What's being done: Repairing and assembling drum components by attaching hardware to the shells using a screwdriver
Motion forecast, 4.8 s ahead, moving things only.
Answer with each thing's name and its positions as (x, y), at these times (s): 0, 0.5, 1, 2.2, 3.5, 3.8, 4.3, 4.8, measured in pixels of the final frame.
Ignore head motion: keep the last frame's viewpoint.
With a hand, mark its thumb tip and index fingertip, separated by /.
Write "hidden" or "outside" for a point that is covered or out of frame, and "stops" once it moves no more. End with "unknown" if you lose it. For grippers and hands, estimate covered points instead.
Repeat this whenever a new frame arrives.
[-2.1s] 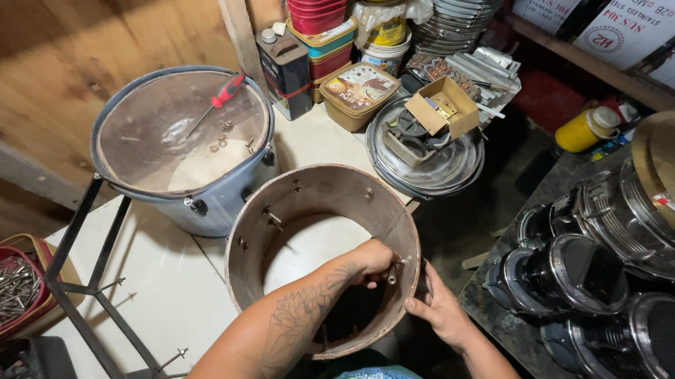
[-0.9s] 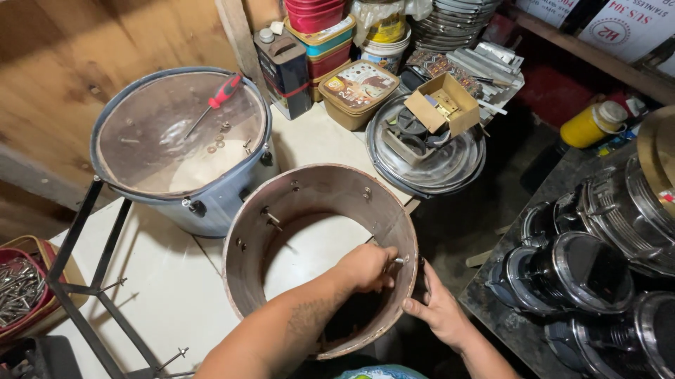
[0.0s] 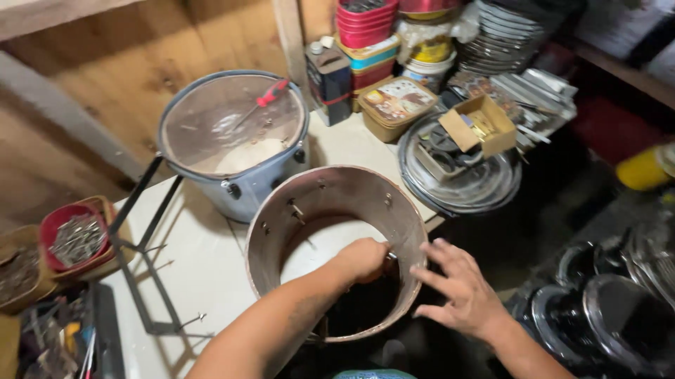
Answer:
open drum shell with brown interior: (336, 253) (290, 296) (277, 307) stops
L-shaped metal socket wrench: (389, 257) (321, 246) (340, 273) (351, 281) (349, 267) (347, 269) (342, 284) (346, 276)
left hand: (390, 261)/(382, 256) (324, 250)/(317, 252) (344, 267)/(340, 275) (353, 266)/(347, 278) (343, 279)/(343, 274) (347, 277)/(344, 270) (347, 266)/(345, 270) (347, 261)/(350, 276)
right hand: (414, 314)/(417, 267) outside/(370, 355) (384, 262)/(369, 247) (369, 262)/(344, 245) stops

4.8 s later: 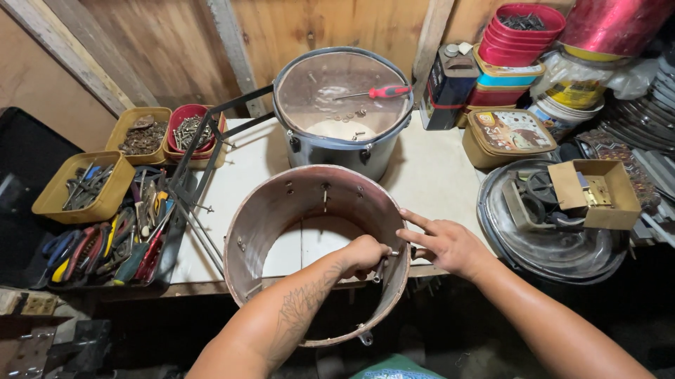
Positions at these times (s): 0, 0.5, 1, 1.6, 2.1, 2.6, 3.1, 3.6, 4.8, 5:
open drum shell with brown interior: (316, 255) (317, 256) (316, 257) (319, 255) (319, 255) (317, 255) (318, 258) (283, 266) (263, 269) (263, 269)
blue drum with clear head: (343, 108) (343, 108) (343, 108) (343, 108) (343, 108) (343, 108) (343, 108) (382, 130) (398, 149) (398, 149)
L-shaped metal socket wrench: (383, 263) (386, 272) (385, 272) (386, 268) (391, 255) (391, 255) (346, 247) (235, 279) (326, 255) (325, 253)
left hand: (391, 251)/(387, 265) (394, 263)/(388, 270) (393, 279)/(386, 271) (391, 286)/(381, 262) (390, 265)/(387, 257) (387, 260)/(387, 258) (351, 253)/(340, 254) (243, 282)/(238, 272) (331, 241)/(332, 250) (331, 240)/(330, 247)
right hand: (411, 258)/(397, 231) (411, 258)/(397, 231) (411, 256)/(397, 231) (411, 256)/(398, 231) (412, 258)/(398, 231) (415, 258)/(400, 231) (414, 262)/(405, 233) (361, 311)/(375, 279) (360, 219)/(358, 174) (358, 216)/(359, 174)

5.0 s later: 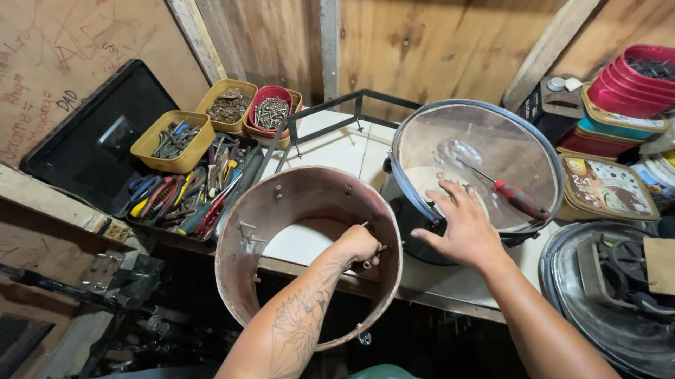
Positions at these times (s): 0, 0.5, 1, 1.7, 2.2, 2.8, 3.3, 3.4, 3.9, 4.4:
L-shaped metal socket wrench: (370, 260) (373, 259) (380, 270) (378, 274) (381, 253) (371, 258) (374, 258) (373, 253) (370, 267) (370, 261)
left hand: (380, 249)/(376, 255) (381, 251)/(379, 257) (383, 261)/(377, 263) (389, 277)/(381, 270) (377, 268)/(375, 258) (365, 265)/(365, 261) (373, 268)/(374, 260) (380, 266)/(378, 257) (383, 253)/(380, 260) (382, 249)/(382, 254)
right hand: (416, 234)/(427, 192) (439, 205)/(451, 178) (452, 191)/(467, 179) stops

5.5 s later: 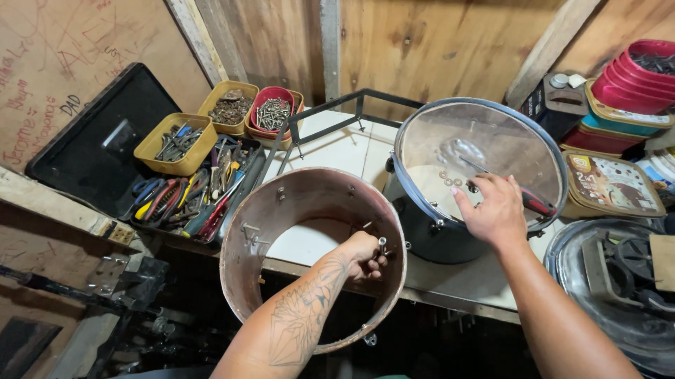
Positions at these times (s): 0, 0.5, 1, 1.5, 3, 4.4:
L-shaped metal socket wrench: (382, 247) (381, 246) (381, 238) (380, 242) (384, 252) (330, 262)
left hand: (383, 248)/(387, 252) (384, 247)/(387, 249) (386, 247)/(388, 248) (388, 233)/(388, 259) (376, 257)/(380, 252) (339, 266)/(322, 265)
right hand: (453, 191)/(469, 183) (453, 191)/(468, 181) (453, 191)/(469, 180) (452, 191)/(468, 182) (453, 191)/(469, 182) (401, 246)/(401, 234)

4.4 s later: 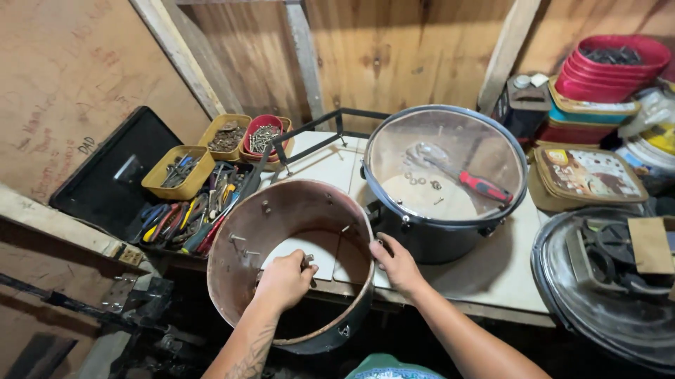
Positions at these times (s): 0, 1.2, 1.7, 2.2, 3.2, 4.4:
open drum shell with brown interior: (291, 265) (274, 250) stops
blue drum with clear head: (444, 179) (467, 218) (474, 217) (475, 217) (467, 213) (467, 213)
L-shaped metal socket wrench: (308, 264) (255, 224) (278, 218) (320, 212) (318, 200) (325, 200)
left hand: (315, 267)/(302, 268) (251, 236)/(254, 228) (277, 226)/(278, 226) (319, 219)/(321, 218) (328, 204)/(331, 214) (329, 191)/(330, 213)
right hand: (372, 245)/(377, 235) (336, 286)/(348, 245) (499, 252)/(494, 246) (516, 214)/(517, 209) stops

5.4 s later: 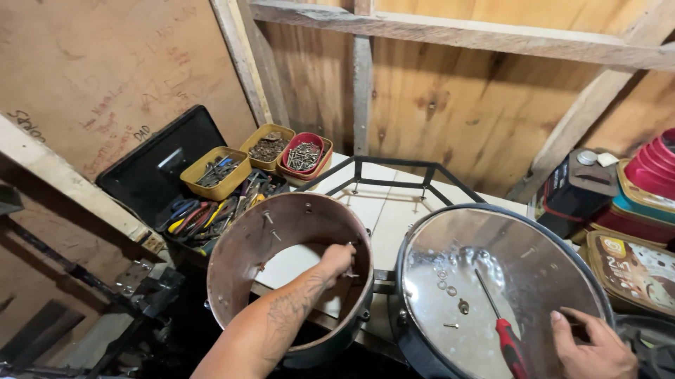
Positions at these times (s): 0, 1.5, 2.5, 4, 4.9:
open drum shell with brown interior: (290, 276) (289, 271) (337, 217) (339, 211) (339, 211)
blue drum with clear head: (501, 297) (490, 302) (514, 276) (510, 264) (510, 264)
L-shaped metal socket wrench: (350, 247) (212, 159) stops
red-handled screwdriver: (502, 324) (502, 324) (502, 324) (221, 227) (226, 222)
left hand: (352, 249)/(355, 258) (234, 249)/(225, 237) (275, 190)/(274, 182) (241, 242)/(230, 229) (226, 228)/(218, 226)
right hand: (561, 312)/(564, 309) (552, 310)/(563, 306) (507, 310)/(530, 292) (538, 287)/(553, 286) (529, 287)/(549, 283)

